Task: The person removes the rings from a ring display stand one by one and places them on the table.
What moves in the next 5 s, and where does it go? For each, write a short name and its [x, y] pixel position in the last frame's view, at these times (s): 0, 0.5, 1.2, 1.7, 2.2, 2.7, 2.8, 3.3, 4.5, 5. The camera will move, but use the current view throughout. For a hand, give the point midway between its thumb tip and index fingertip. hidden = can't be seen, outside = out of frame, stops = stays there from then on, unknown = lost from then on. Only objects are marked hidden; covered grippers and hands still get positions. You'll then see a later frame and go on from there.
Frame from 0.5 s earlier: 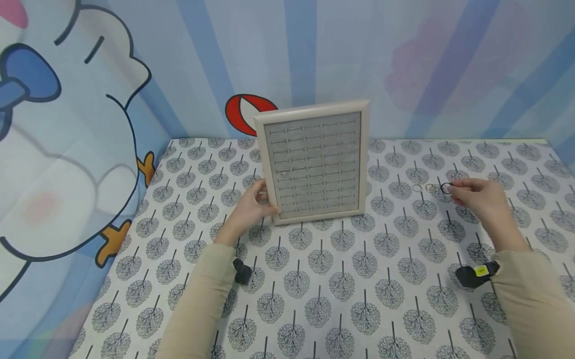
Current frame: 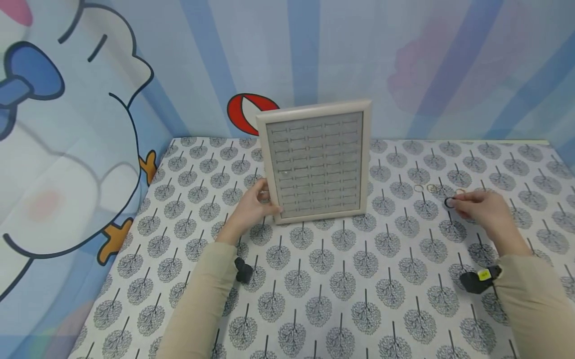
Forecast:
right hand: [438, 199] [439, 200] [440, 203] [441, 193] [410, 164] [354, 146] [340, 150] [299, 172] [285, 175] [287, 174]

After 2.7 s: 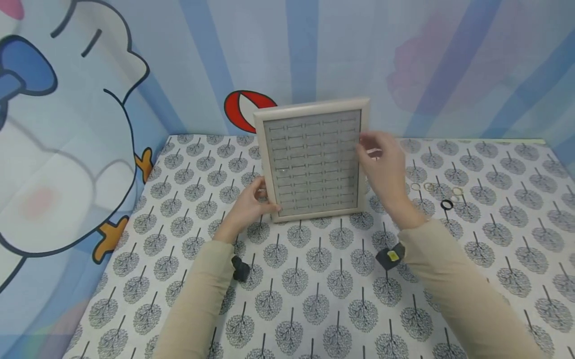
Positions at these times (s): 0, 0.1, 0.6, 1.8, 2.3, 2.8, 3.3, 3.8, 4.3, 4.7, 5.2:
thin silver ring: [283, 171] [283, 171] [283, 171] hidden [283, 172] [309, 161] [357, 142] [426, 144] [455, 164] [468, 182] [471, 192]
right hand: [352, 144] [338, 148] [296, 170] [282, 173] [285, 173] [309, 162] [353, 144] [414, 146] [443, 165] [456, 181] [460, 193]

